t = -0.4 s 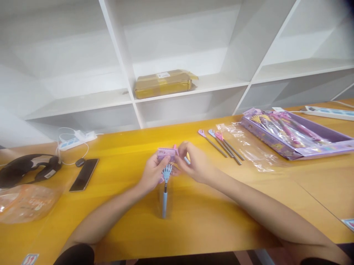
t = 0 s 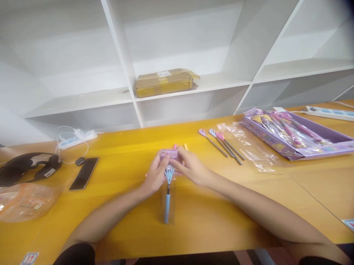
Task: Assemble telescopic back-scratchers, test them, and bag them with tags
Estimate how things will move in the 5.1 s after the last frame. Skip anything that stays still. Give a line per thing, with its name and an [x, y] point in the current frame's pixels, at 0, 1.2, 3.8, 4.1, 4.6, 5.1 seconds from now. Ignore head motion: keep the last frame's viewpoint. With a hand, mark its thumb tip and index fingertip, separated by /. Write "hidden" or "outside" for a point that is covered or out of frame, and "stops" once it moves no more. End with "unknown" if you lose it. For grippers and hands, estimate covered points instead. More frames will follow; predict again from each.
blue back-scratcher in clear bag with tag: [169, 185] [175, 190] [282, 130] stops
telescopic metal rod with blue claw: [221, 141] [221, 141] [221, 141] [233, 135] [246, 130] [255, 121]
left hand: [169, 156]/[172, 155] [173, 157]/[176, 158] [189, 194]/[191, 197] [184, 159]/[186, 158] [191, 159]/[187, 157] [183, 155]/[185, 156]
right hand: [169, 160]/[175, 161] [174, 159]/[175, 164] [224, 145]/[226, 147] [222, 141]/[225, 143] [222, 139]/[227, 141] [220, 125]/[217, 128]

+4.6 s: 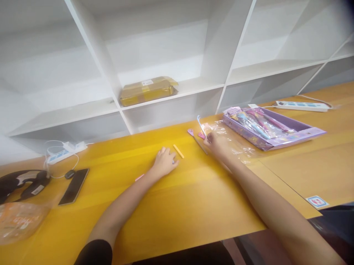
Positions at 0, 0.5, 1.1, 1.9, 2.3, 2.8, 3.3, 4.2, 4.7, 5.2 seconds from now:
telescopic metal rod with blue claw: [204, 132] [199, 125] [129, 137] [141, 139] [143, 133] [143, 135] [142, 137] [140, 140] stops
light blue handle sleeve: [174, 160] [172, 158] [133, 146] [134, 146] [124, 141] [119, 142] [121, 143] [125, 145] [129, 146] [132, 147]
left hand: [177, 161]/[174, 159] [168, 157]/[171, 158] [125, 149]/[133, 149] [129, 150]/[136, 146] [119, 143]/[125, 140] [114, 145]/[120, 141] [116, 146]/[123, 142] [122, 148]/[128, 144] [125, 149]/[131, 145] [127, 150]/[133, 146]
right hand: [204, 139]/[208, 140] [198, 127]/[196, 129] [177, 123]/[175, 132] [174, 123]/[163, 134] [184, 115]/[183, 109] [181, 121]/[182, 126] [181, 121]/[184, 129] [177, 126]/[181, 132] [176, 125]/[180, 133] [173, 127]/[178, 135]

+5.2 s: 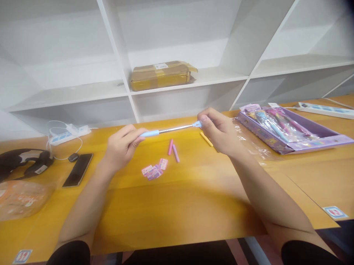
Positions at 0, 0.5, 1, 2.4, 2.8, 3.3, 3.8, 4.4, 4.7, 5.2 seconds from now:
telescopic metal rod with blue claw: [181, 127] [181, 129] [181, 130] [179, 134] [179, 134] [179, 136] [179, 136] [180, 135] [180, 132] [172, 139]
light blue handle sleeve: [148, 134] [149, 135] [152, 136] [155, 138] [157, 138] [158, 139] [159, 140] [160, 140] [155, 136] [153, 144]
left hand: [142, 137]/[148, 133] [144, 137]/[149, 134] [148, 139]/[153, 136] [152, 141]/[156, 137] [154, 141]/[157, 138] [154, 142]/[159, 139] [156, 143]/[160, 139] [157, 143]/[161, 140] [152, 138]/[154, 137] [155, 146]/[153, 144]
right hand: [201, 116]/[201, 126] [198, 118]/[199, 129] [196, 120]/[198, 130] [190, 125]/[192, 135] [190, 126]/[192, 136] [188, 126]/[191, 137] [187, 127]/[191, 138] [187, 126]/[190, 137] [184, 138]/[182, 124] [182, 138]/[179, 137]

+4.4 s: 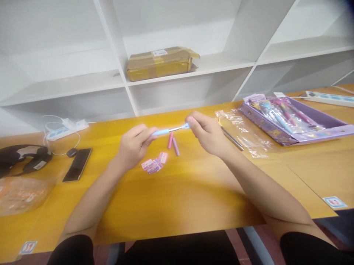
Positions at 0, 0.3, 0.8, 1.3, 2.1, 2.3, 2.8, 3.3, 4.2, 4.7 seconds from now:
telescopic metal rod with blue claw: [179, 128] [180, 124] [171, 132] [171, 138] [169, 141] [169, 141] [179, 100] [177, 106] [180, 107] [182, 108]
light blue handle sleeve: [159, 133] [153, 130] [151, 138] hidden hidden hidden hidden hidden [95, 122] [93, 123]
left hand: [155, 137]/[160, 133] [150, 131]/[152, 131] [154, 140]/[152, 138] [157, 144]/[156, 141] [160, 146]/[154, 148] [158, 145]/[152, 147] [94, 118]/[92, 118] [100, 121]/[98, 127] [96, 118]/[93, 123] [98, 120]/[90, 125]
right hand: [187, 118]/[190, 130] [184, 131]/[182, 116] [181, 131]/[178, 130] [174, 140]/[174, 140] [175, 142]/[174, 147] [177, 138]/[172, 142] [268, 82]/[255, 89] [246, 94]/[241, 94] [252, 95]/[252, 98] [253, 91]/[252, 95]

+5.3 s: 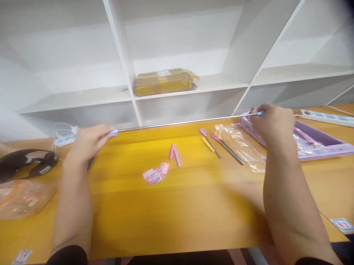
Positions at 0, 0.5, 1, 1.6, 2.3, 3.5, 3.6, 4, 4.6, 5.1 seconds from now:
telescopic metal rod with blue claw: [188, 121] [187, 123] [176, 150] [176, 148] [176, 150] [174, 132] [174, 126] [183, 119] [187, 119] [188, 119]
light blue handle sleeve: [113, 132] [126, 133] [165, 152] [164, 150] [165, 152] [136, 134] [121, 128] [102, 125] [104, 125] [106, 127]
left hand: [113, 134]/[117, 131] [124, 134]/[128, 132] [163, 154]/[165, 154] [163, 152]/[160, 153] [164, 153]/[162, 155] [136, 134]/[135, 133] [119, 128]/[120, 128] [102, 126]/[103, 125] [106, 125]/[105, 125] [106, 127]/[106, 126]
right hand: [253, 110]/[254, 113] [237, 114]/[238, 116] [181, 148]/[182, 149] [182, 146]/[184, 147] [185, 145]/[180, 150] [210, 132]/[210, 134] [226, 127]/[224, 128] [255, 117]/[251, 117] [260, 116]/[255, 115] [261, 115]/[256, 114]

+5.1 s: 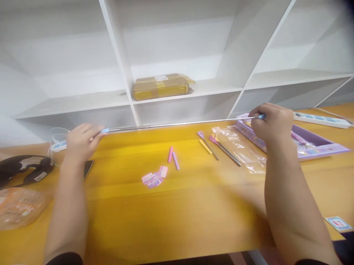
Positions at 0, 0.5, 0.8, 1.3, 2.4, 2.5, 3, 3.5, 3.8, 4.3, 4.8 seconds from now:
telescopic metal rod with blue claw: [185, 123] [187, 123] [186, 123] [188, 123] [175, 152] [176, 152] [173, 151] [174, 152] [175, 152] [175, 152] [177, 147]
light blue handle sleeve: [104, 131] [102, 132] [100, 131] [103, 132] [162, 155] [163, 154] [159, 153] [160, 154] [161, 154] [161, 154] [157, 147]
left hand: [104, 131]/[104, 130] [104, 131]/[102, 131] [102, 131]/[100, 131] [106, 132]/[102, 131] [164, 156]/[159, 157] [164, 156]/[159, 158] [160, 154]/[155, 155] [162, 156]/[157, 156] [161, 155]/[157, 156] [161, 155]/[157, 156] [155, 149]/[155, 147]
right hand: [254, 118]/[250, 117] [257, 117]/[253, 116] [256, 117]/[252, 117] [260, 115]/[254, 116] [183, 150]/[182, 152] [183, 151]/[181, 154] [183, 150]/[182, 153] [178, 151]/[178, 150] [176, 151]/[180, 153] [176, 150]/[181, 152] [182, 143]/[187, 146]

